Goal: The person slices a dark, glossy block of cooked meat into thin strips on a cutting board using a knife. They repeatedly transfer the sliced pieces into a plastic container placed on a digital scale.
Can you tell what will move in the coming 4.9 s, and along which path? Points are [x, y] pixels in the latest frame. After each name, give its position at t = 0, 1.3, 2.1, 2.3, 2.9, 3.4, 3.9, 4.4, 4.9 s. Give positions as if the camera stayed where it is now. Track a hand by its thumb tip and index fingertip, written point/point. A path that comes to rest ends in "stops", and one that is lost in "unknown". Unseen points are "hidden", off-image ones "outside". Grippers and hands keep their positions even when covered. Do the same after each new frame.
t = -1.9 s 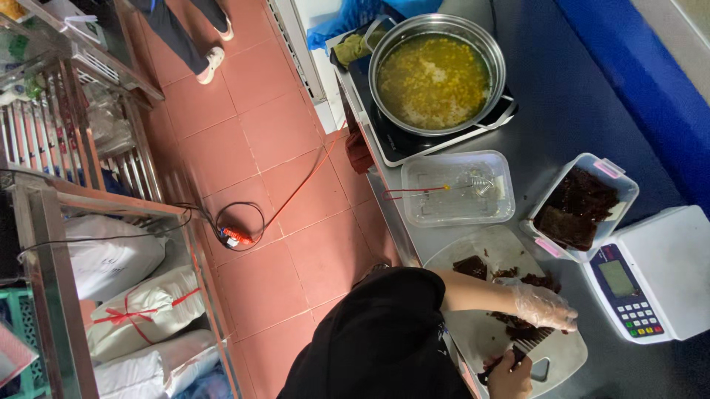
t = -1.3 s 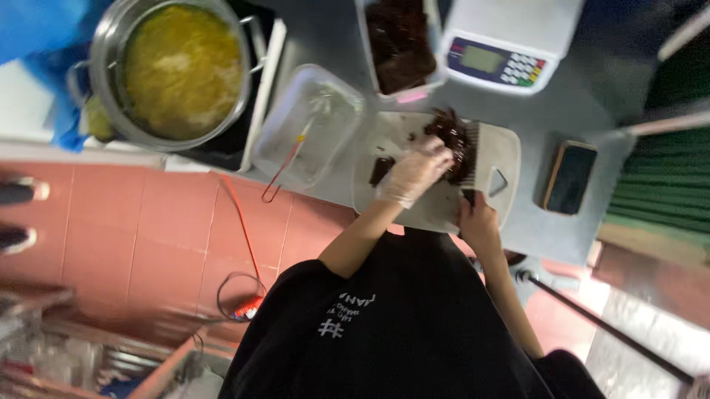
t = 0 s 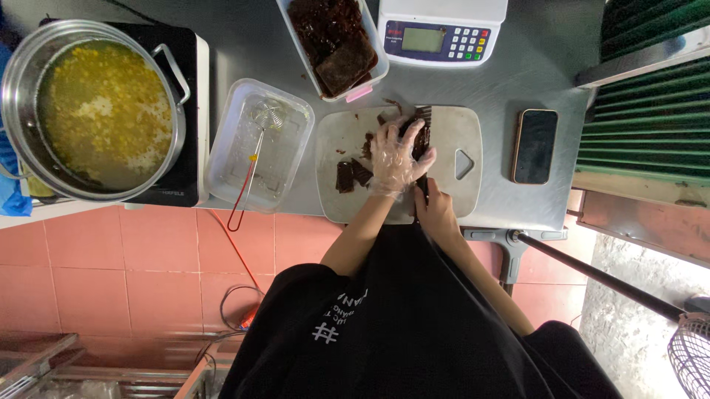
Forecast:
crinkle-cut knife with black handle: [423, 157] [365, 69] [394, 28] [439, 93] [433, 141] [432, 166] [406, 159] [385, 144] [374, 113]
large bunch of dark glossy strips: [413, 137] [333, 22] outside hidden hidden hidden hidden hidden hidden
small bunch of dark glossy strips: hidden [369, 145] [369, 145] [369, 145] [392, 153] [391, 164] [390, 165] [375, 153] [342, 78]
left hand: [433, 148]/[422, 119] [348, 18]/[336, 6] [350, 9]/outside [406, 88]/[414, 70] [404, 161]/[410, 151] [371, 132]/[366, 121] [406, 164]/[375, 141] [380, 150]/[372, 128] [361, 77]/[349, 52]
right hand: [416, 189]/[420, 190] [364, 108]/[370, 97] [396, 74]/[398, 77] [434, 127]/[433, 132] [440, 170]/[447, 164] [432, 196]/[439, 195] [397, 221]/[406, 206] [397, 212]/[398, 206] [395, 162]/[403, 138]

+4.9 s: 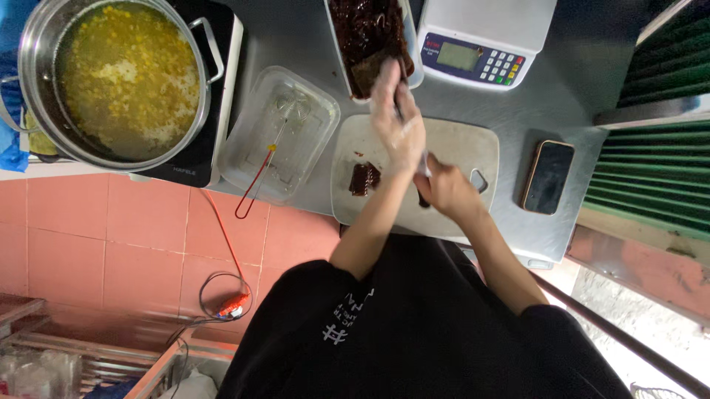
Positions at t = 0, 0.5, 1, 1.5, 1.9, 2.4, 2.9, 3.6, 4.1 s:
crinkle-cut knife with black handle: [404, 124] [439, 79] [396, 190] [386, 182] [382, 185] [377, 179] [369, 184] [363, 185] [361, 185]
left hand: [400, 88]/[395, 62] [387, 3]/[381, 1] [364, 174]/[350, 168] [364, 181]/[350, 162] [367, 181]/[346, 157] [366, 182]/[346, 159] [360, 183]/[347, 167] [355, 187]/[347, 174] [350, 190]/[347, 177]
right hand: [416, 176]/[427, 154] [433, 125]/[444, 123] [409, 218]/[418, 213] [402, 212]/[410, 207] [396, 210]/[403, 204] [387, 215]/[396, 209] [376, 219]/[384, 215] [366, 221]/[375, 220] [365, 222]/[375, 220]

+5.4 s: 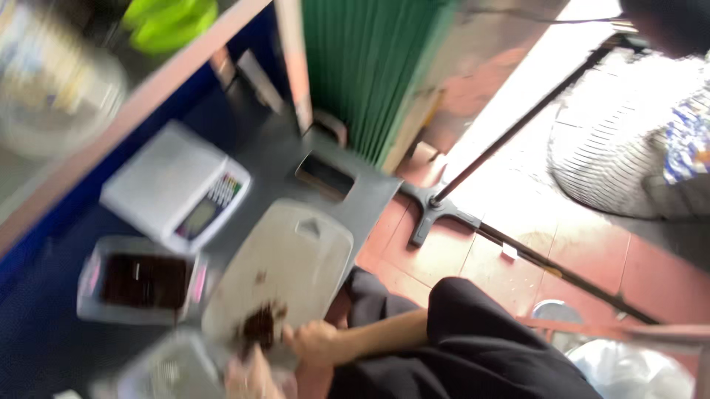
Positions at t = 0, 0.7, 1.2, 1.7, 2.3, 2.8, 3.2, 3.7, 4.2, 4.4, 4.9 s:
crinkle-cut knife with black handle: hidden [281, 314] [299, 312] [324, 256] [289, 267] [285, 289] [199, 251] [147, 176] [240, 179] [269, 182] [285, 184]
small dark glossy block: [261, 326] [273, 331] [273, 319] [272, 307] [271, 283] [250, 292] [161, 263] [97, 226] hidden hidden hidden
left hand: [251, 329]/[232, 339] [268, 333]/[243, 327] [281, 320]/[282, 301] [269, 320]/[249, 311] [276, 271]/[237, 287] [251, 285]/[230, 290] [150, 252]/[134, 255] [78, 208]/[99, 210] [126, 224]/[126, 211] [105, 214]/[112, 208] [149, 227]/[127, 229]
right hand: [302, 347]/[294, 330] [307, 325]/[310, 308] [321, 313]/[324, 299] [359, 258]/[347, 252] [317, 278]/[321, 272] [305, 291]/[305, 289] [240, 253]/[236, 251] [173, 179]/[178, 176] [264, 181]/[272, 183] [292, 185]/[297, 189] [308, 188]/[308, 191]

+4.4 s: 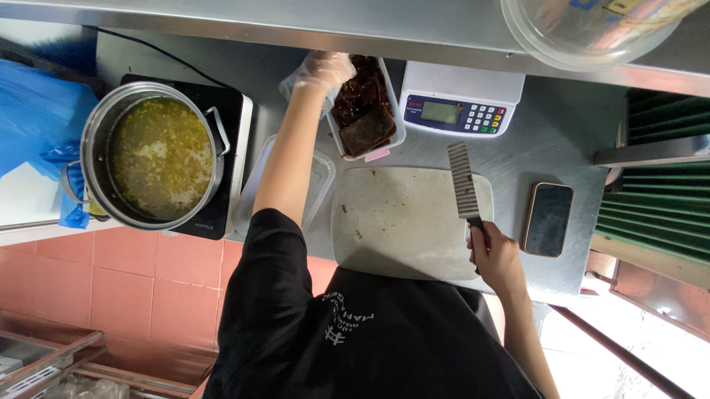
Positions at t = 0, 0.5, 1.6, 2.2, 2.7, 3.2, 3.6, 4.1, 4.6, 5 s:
crinkle-cut knife with black handle: [467, 199] [472, 216] [453, 240] [437, 262] [434, 256] [433, 251] [433, 246] [430, 252] [429, 251] [424, 243]
left hand: [358, 51]/[366, 50] [364, 99]/[353, 79] [422, 251]/[427, 214] [429, 250]/[417, 223] [427, 249]/[416, 224] [426, 247]/[416, 223] [425, 246]/[416, 222] [424, 245]/[416, 222] [422, 246]/[415, 223] [418, 247]/[413, 225]
right hand: [473, 230]/[471, 234] [478, 248]/[474, 246] [456, 273]/[456, 269] [433, 294]/[441, 293] [429, 291]/[436, 292] [428, 285]/[437, 284] [427, 278]/[434, 280] [427, 285]/[433, 289] [424, 282]/[429, 286] [419, 272]/[426, 275]

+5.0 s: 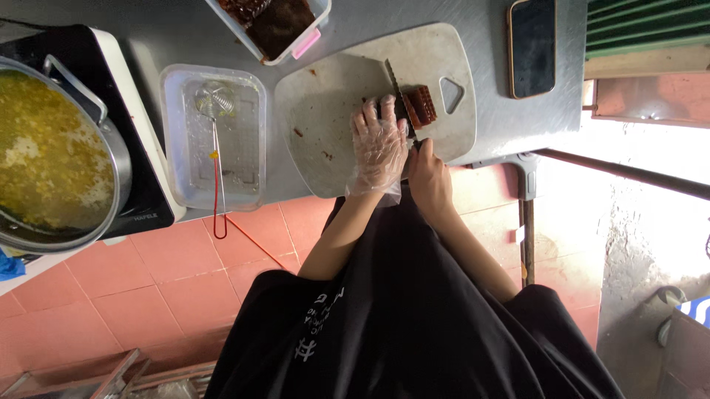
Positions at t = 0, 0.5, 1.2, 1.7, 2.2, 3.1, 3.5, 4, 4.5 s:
crinkle-cut knife with black handle: [407, 115] [410, 121] [407, 119] [407, 128] [404, 126] [395, 116] [402, 136] [397, 124] [397, 128]
left hand: [403, 122]/[388, 97] [403, 121]/[387, 96] [402, 124]/[383, 92] [397, 125]/[374, 87] [396, 124]/[374, 87] [390, 123]/[371, 84] [394, 113]/[370, 82] [389, 110]/[369, 77] [362, 116]/[370, 78]
right hand: [413, 149]/[422, 150] [415, 159]/[425, 161] [412, 155]/[421, 158] [411, 164]/[421, 167] [410, 164]/[420, 165] [402, 154]/[410, 155] [409, 171]/[418, 172] [402, 161]/[411, 164] [403, 165]/[412, 169]

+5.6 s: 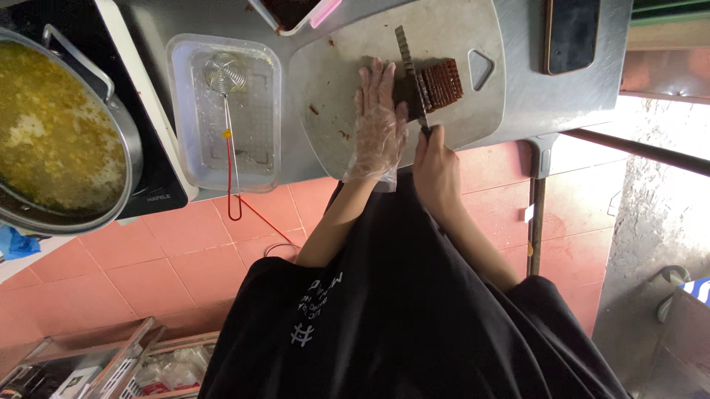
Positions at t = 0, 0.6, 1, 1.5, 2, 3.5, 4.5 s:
crinkle-cut knife with black handle: [416, 93] [413, 96] [407, 89] [406, 90] [409, 94] [405, 96] [402, 105]
left hand: [402, 103]/[388, 66] [401, 103]/[387, 64] [401, 102]/[386, 64] [400, 104]/[382, 62] [400, 103]/[379, 62] [392, 108]/[376, 88] [397, 104]/[380, 86]

